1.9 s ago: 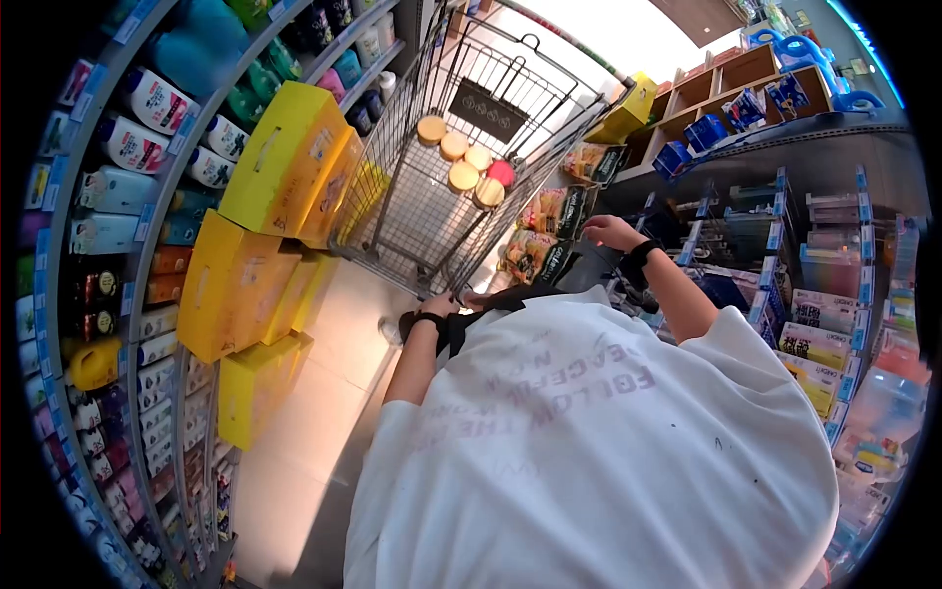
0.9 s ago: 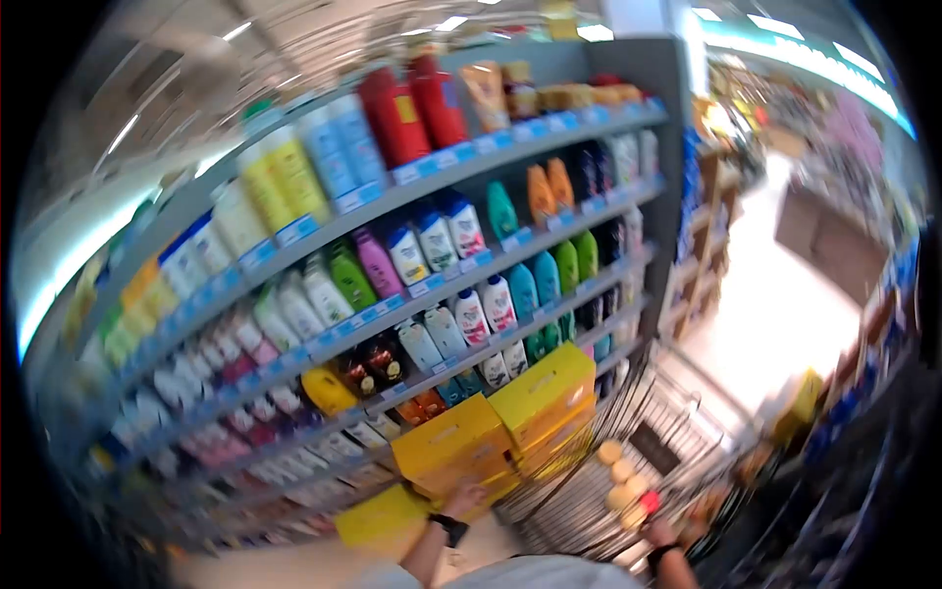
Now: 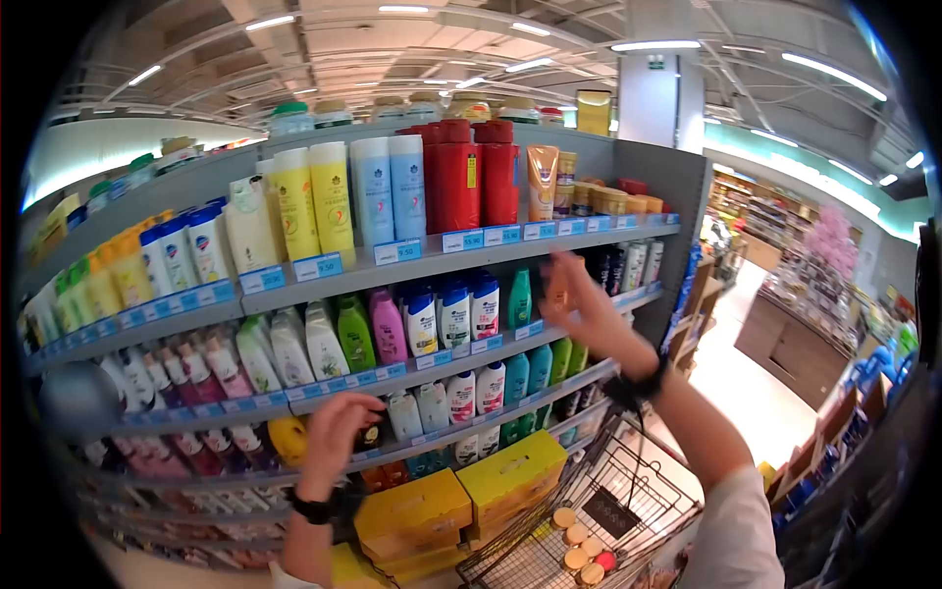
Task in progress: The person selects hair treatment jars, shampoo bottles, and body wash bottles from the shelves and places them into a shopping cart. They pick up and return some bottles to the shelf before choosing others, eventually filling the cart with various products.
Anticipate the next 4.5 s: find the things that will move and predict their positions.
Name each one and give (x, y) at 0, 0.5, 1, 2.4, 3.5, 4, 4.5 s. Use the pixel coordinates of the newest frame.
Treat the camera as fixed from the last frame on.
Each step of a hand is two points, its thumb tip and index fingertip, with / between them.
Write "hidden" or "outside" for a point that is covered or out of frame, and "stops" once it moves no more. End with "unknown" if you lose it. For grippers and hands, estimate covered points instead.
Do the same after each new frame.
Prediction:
red pump bottle: (499, 180) (508, 177) (528, 297) (582, 534) (571, 538) stops
left hand: (364, 404)/(379, 403) (397, 401)/(412, 397) (467, 441)/(462, 412) (546, 586)/(544, 584) outside outside (532, 351)/(535, 336)
right hand: (547, 312)/(552, 252) (489, 179)/(511, 166) (502, 313)/(526, 276) (586, 525)/(588, 517) (581, 534)/(592, 523) (720, 461)/(715, 458) (659, 243)/(646, 241)

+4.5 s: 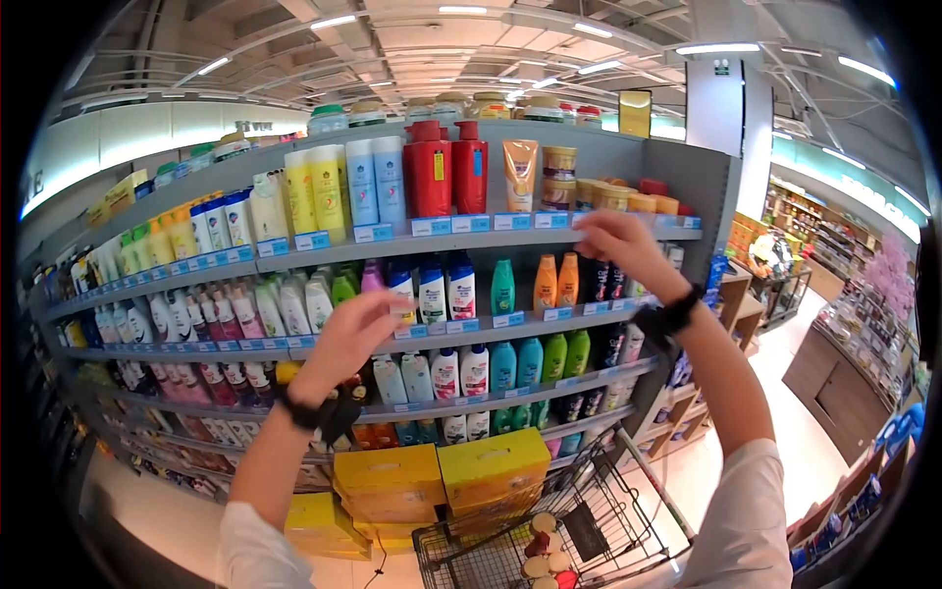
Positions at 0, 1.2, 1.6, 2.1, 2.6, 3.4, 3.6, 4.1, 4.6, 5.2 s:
red pump bottle: (469, 172) (485, 167) (541, 403) (565, 535) (541, 519) (540, 527) stops
red pump bottle with yellow sticker: (428, 174) (428, 174) (428, 174) (428, 174) (428, 174) (428, 174) (428, 174) (428, 174) (428, 166) (464, 189)
left hand: (393, 314)/(407, 304) (478, 181)/(480, 174) (541, 442)/(521, 404) (547, 555)/(543, 530) (525, 551)/(520, 546) (494, 536)/(494, 535) (439, 514)/(441, 511) (399, 309)/(397, 280) (447, 196)/(432, 189) (456, 237)/(430, 187)
right hand: (590, 229)/(579, 227) (475, 180)/(484, 168) (542, 406)/(537, 395) (565, 522)/(563, 515) (530, 515)/(535, 509) (558, 526)/(565, 518) (585, 515)/(586, 509) (538, 282)/(529, 267) (439, 182)/(439, 175) (452, 214)/(459, 191)

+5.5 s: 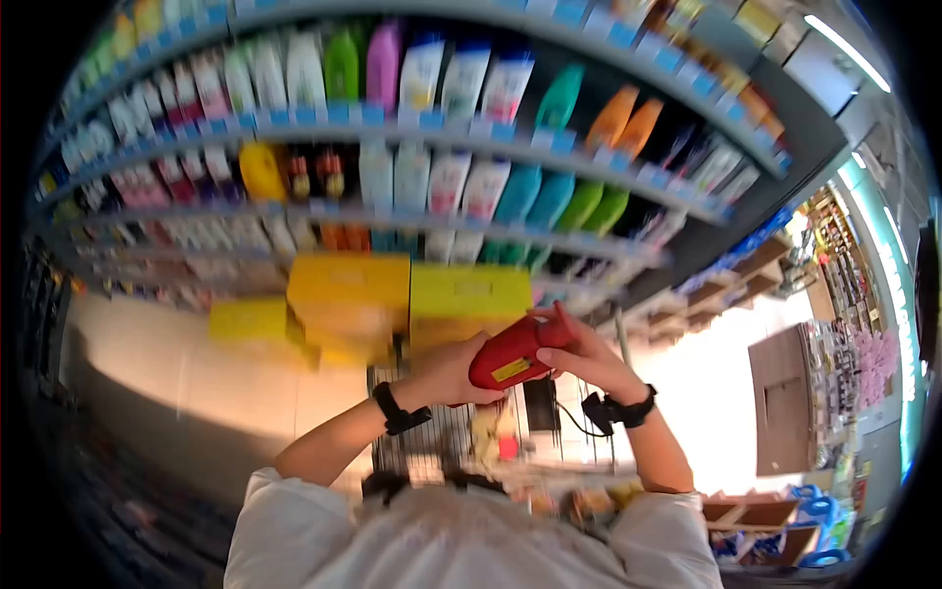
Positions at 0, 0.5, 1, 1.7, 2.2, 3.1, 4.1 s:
red pump bottle with yellow sticker: (518, 353) (501, 426) (482, 406) (473, 407) stops
red pump bottle with yellow sticker: outside outside outside outside outside outside (479, 421)
left hand: (504, 392)/(498, 343) (488, 435)/(483, 414) (470, 396)/(472, 404) (419, 389)/(425, 393) (313, 195)/(326, 188) outside (470, 441)/(467, 408)
right hand: (545, 351)/(536, 312) (495, 423)/(499, 410) (468, 403)/(477, 395) (516, 415)/(515, 417) (659, 245)/(650, 241) outside (476, 422)/(476, 405)

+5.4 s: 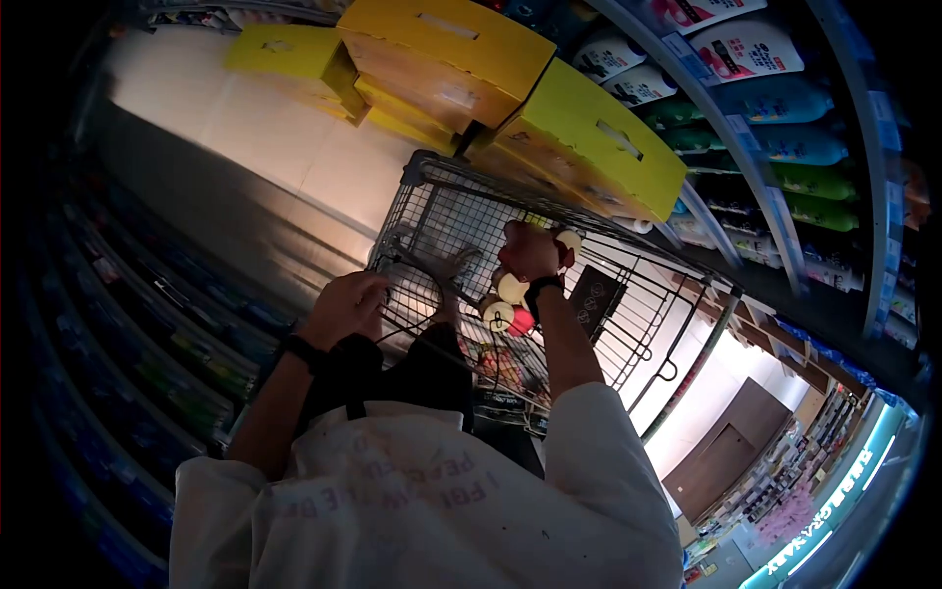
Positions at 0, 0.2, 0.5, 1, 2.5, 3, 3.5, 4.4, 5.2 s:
red pump bottle with yellow sticker: (556, 255) (553, 257) (542, 251) (545, 273) stops
left hand: (377, 288)/(384, 279) (355, 287)/(364, 278) (314, 286)/(323, 275) unknown
right hand: (519, 246)/(516, 233) (527, 244)/(527, 235) (536, 247)/(540, 238) (750, 525)/(774, 517) unknown

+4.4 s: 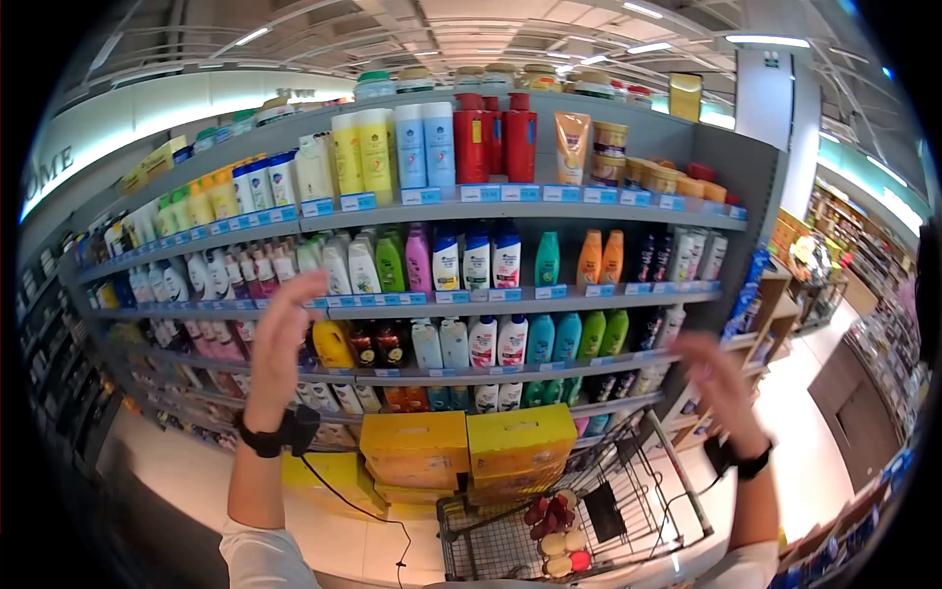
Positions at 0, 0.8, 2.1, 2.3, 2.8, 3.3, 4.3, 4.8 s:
light blue bottle with white cap: (439, 146) (439, 146) (439, 146) (439, 146) (441, 142) (441, 127) (510, 550) (520, 511)
left hand: (298, 308)/(323, 292) (322, 432)/(331, 433) (285, 312)/(295, 313) (311, 260)/(325, 251) (390, 175)/(410, 165) (410, 209)/(408, 172) (495, 549)/(504, 543) (497, 511)/(498, 513)
right hand: (679, 386)/(669, 353) outside/(488, 585) (545, 547)/(544, 544) (505, 397)/(505, 392) (434, 145)/(460, 123) (429, 132)/(463, 119) (511, 549)/(528, 538) (510, 513)/(521, 504)

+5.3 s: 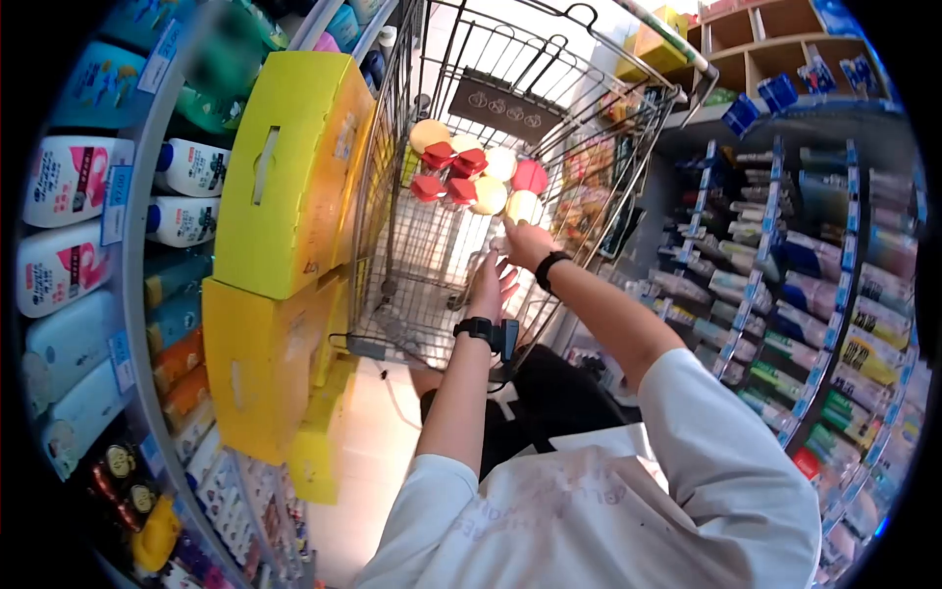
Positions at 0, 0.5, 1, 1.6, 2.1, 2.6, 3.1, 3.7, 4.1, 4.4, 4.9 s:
light blue bottle with white cap: (500, 244) (511, 243) hidden hidden hidden hidden hidden (516, 219) stops
light blue bottle with white cap: hidden hidden hidden hidden hidden hidden (552, 352) (490, 234) (493, 231) (509, 244) (509, 244)
left hand: (492, 249)/(495, 249) (507, 257)/(510, 254) (219, 474)/(226, 450) unknown
right hand: (506, 253)/(509, 224) (525, 245)/(523, 226) (592, 327)/(590, 302) unknown

